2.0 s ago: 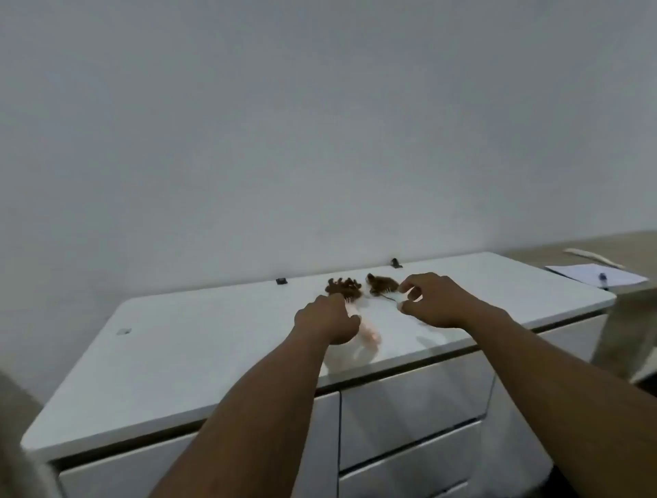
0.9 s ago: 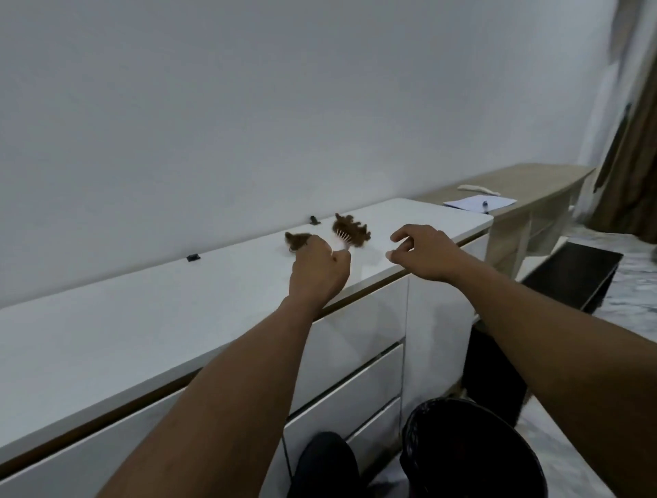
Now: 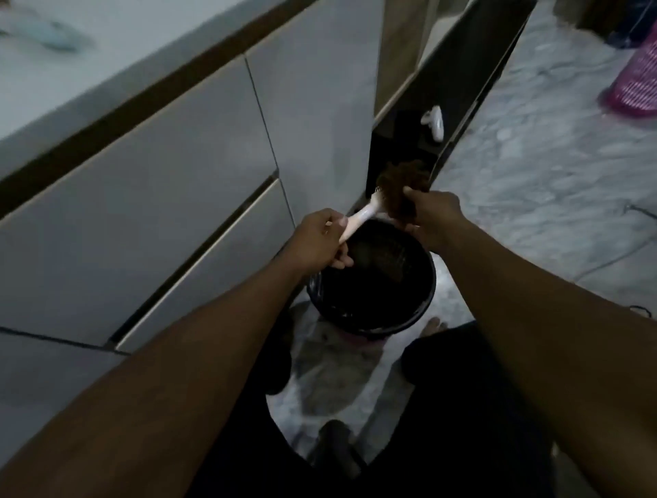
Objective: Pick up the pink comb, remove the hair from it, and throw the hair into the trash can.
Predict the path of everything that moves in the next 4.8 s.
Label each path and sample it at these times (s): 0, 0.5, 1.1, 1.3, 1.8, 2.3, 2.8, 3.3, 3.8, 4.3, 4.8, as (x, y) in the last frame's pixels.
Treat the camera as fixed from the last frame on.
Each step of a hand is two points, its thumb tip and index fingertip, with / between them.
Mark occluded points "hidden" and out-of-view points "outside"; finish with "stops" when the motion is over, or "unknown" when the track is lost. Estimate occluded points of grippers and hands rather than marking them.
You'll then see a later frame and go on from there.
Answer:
pink hairbrush: (365, 213) (344, 286) (346, 272) (344, 266) (342, 263) (349, 262) (350, 261) (345, 260) (350, 261) (351, 256) (342, 258)
brown hair clump: (402, 187) (356, 261) (365, 248) (358, 241) (358, 237) (371, 245) (373, 237) (379, 242) (380, 249) (377, 246) (373, 252)
left hand: (340, 219)/(345, 228) (350, 279)/(345, 295) (352, 275)/(341, 284) (349, 267)/(339, 277) (347, 262)/(340, 268) (356, 262)/(345, 268) (357, 260)/(349, 269) (353, 259)/(343, 268) (356, 262)/(345, 267) (358, 258)/(348, 261) (349, 259)/(338, 263)
right hand: (402, 192)/(405, 196) (366, 269)/(366, 268) (354, 246)/(369, 241) (355, 241)/(365, 243) (357, 233)/(365, 235) (374, 239)/(374, 243) (358, 253)/(369, 234) (386, 247)/(381, 236) (378, 256)/(380, 249) (370, 246)/(368, 252) (378, 250)/(377, 258)

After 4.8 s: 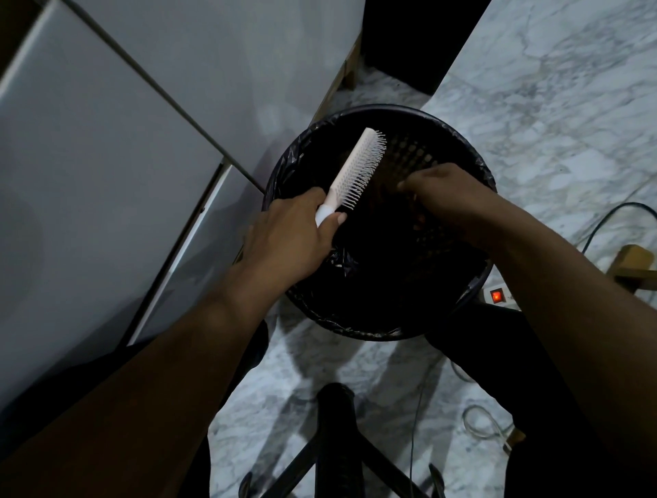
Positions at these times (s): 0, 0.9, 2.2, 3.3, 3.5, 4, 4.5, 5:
pink hairbrush: (328, 207) (328, 197) (337, 203) (348, 201) (344, 198) (345, 203) (351, 206) (352, 214)
brown hair clump: (392, 195) (368, 219) hidden hidden hidden hidden hidden hidden
left hand: (342, 210)/(322, 218) (343, 200)/(320, 214) (353, 206)/(332, 217) (359, 197)/(350, 226) (356, 193)/(349, 225) (357, 200)/(345, 229) (364, 204)/(355, 234) (365, 213)/(353, 242)
right hand: (401, 183)/(396, 200) (381, 167)/(379, 198) (373, 180)/(375, 200) (383, 155)/(389, 174) (384, 148)/(376, 164) (386, 164)/(380, 178) (356, 169)/(364, 162) (418, 134)/(405, 172)

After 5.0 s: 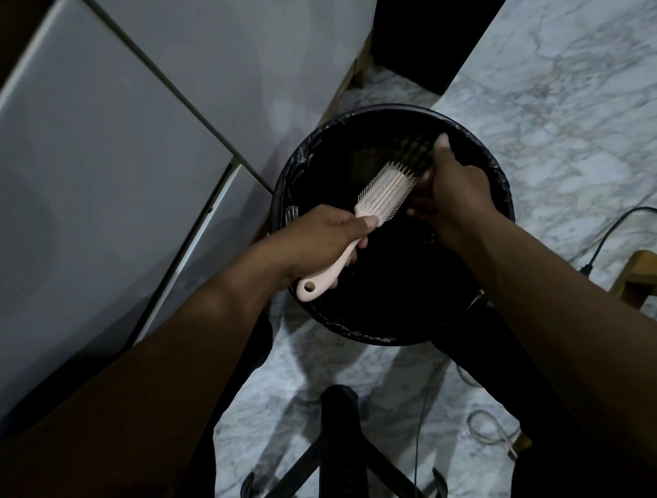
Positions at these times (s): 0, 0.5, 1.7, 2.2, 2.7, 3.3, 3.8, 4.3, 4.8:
pink hairbrush: (363, 216) (363, 216) (364, 218) (349, 217) (348, 209) (339, 197) (352, 207) (345, 202) (366, 217)
left hand: (377, 215)/(364, 245) (375, 215)/(360, 245) (377, 220)/(362, 249) (366, 218)/(350, 244) (365, 211)/(354, 229) (355, 195)/(344, 223) (367, 208)/(355, 232) (361, 203)/(346, 230) (380, 219)/(366, 246)
right hand: (432, 134)/(417, 173) (371, 172)/(379, 181) (397, 160)/(404, 177) (423, 149)/(418, 172) (365, 172)/(379, 203) (405, 163)/(414, 181) (376, 161)/(386, 195) (385, 155)/(387, 168) (401, 151)/(411, 171)

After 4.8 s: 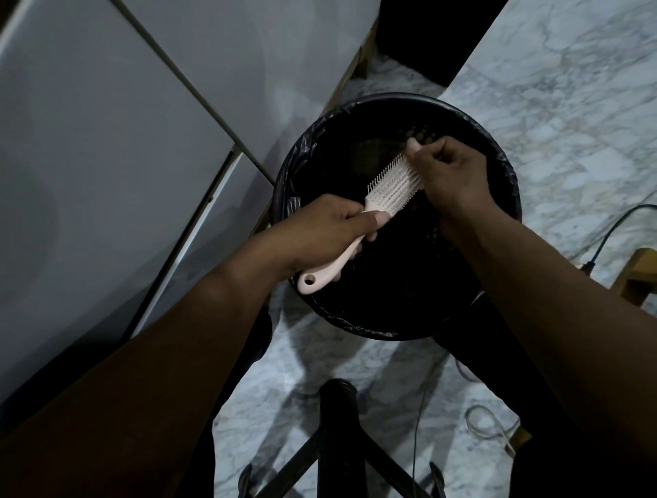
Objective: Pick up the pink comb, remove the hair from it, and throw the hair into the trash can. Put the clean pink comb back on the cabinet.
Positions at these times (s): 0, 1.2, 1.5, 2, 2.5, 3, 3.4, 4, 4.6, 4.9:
pink hairbrush: (372, 209) (362, 206) (353, 205) (359, 207) (349, 206) (336, 214) (333, 213) (346, 184) hidden hidden
left hand: (386, 212)/(371, 239) (378, 211)/(361, 234) (369, 206)/(354, 232) (376, 208)/(358, 232) (364, 205)/(345, 230) (352, 214)/(336, 231) (348, 217)/(332, 230) (370, 195)/(330, 218) unknown
right hand: (408, 141)/(418, 163) (402, 151)/(406, 163) (444, 137)/(427, 164) (385, 149)/(402, 159) (443, 149)/(427, 174) (381, 195)/(392, 192) (374, 201)/(395, 170) (419, 154)/(419, 137) unknown

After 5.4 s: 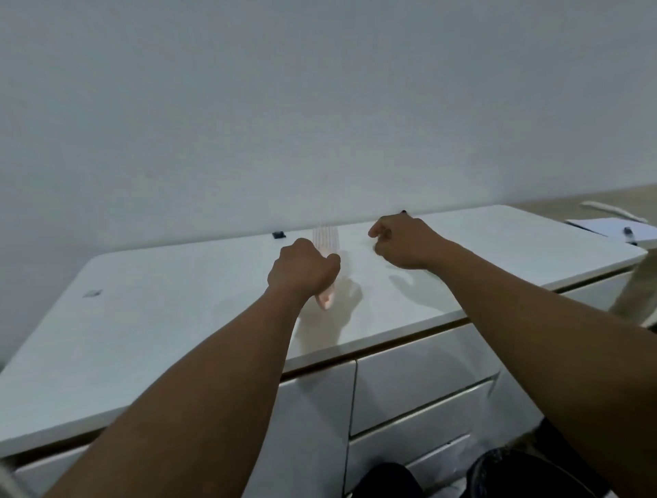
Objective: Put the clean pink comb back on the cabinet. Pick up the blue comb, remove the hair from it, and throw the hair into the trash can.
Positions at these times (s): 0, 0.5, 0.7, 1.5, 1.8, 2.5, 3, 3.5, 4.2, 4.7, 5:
pink hairbrush: (326, 254) (309, 270) (310, 272) (308, 277) (308, 277) (308, 277) hidden hidden hidden hidden hidden
light blue hairbrush: (418, 254) (418, 254) (418, 254) (418, 254) (416, 248) (483, 244) (619, 396) (547, 487) outside (525, 497) outside
brown hair clump: (403, 237) (403, 237) (403, 237) (403, 237) (400, 235) (476, 222) (635, 370) (560, 467) (543, 481) (541, 478) (549, 486)
left hand: (328, 258)/(315, 267) (313, 269)/(298, 270) (314, 266)/(297, 267) (451, 266)/(444, 249) (459, 257)/(438, 261) (491, 281)/(492, 269) (607, 437)/(613, 426) outside outside outside outside
right hand: (377, 245)/(369, 237) (352, 254)/(344, 248) (361, 254)/(353, 246) (493, 256)/(483, 248) (486, 254)/(474, 248) (550, 273)/(535, 263) outside (582, 491)/(576, 497) (552, 497)/outside (557, 485)/(563, 497) (554, 492)/outside

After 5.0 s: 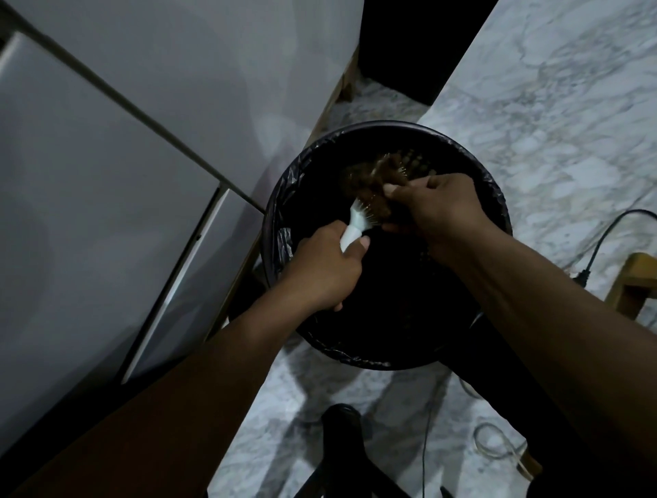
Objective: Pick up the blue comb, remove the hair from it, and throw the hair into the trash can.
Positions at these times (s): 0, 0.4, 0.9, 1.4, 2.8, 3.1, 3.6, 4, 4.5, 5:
light blue hairbrush: (355, 228) (337, 221) (355, 224) (338, 216) (358, 222) (340, 208) (351, 225) (355, 248) (320, 252) hidden
brown hair clump: (374, 185) (399, 179) (420, 176) hidden hidden hidden hidden hidden hidden hidden
left hand: (367, 232)/(362, 246) (350, 223)/(343, 238) (368, 230)/(353, 243) (353, 218)/(344, 232) (373, 224)/(365, 241) (356, 208)/(353, 227) (365, 230)/(359, 243) (364, 254)/(357, 268) (339, 250)/(333, 265) unknown
right hand: (382, 187)/(386, 198) (404, 197)/(394, 187) (389, 180)/(393, 177) (386, 205)/(386, 182) (383, 156)/(397, 210) (422, 145)/(406, 172) (386, 163)/(398, 175) (443, 168)/(430, 199) (409, 207)/(434, 208) unknown

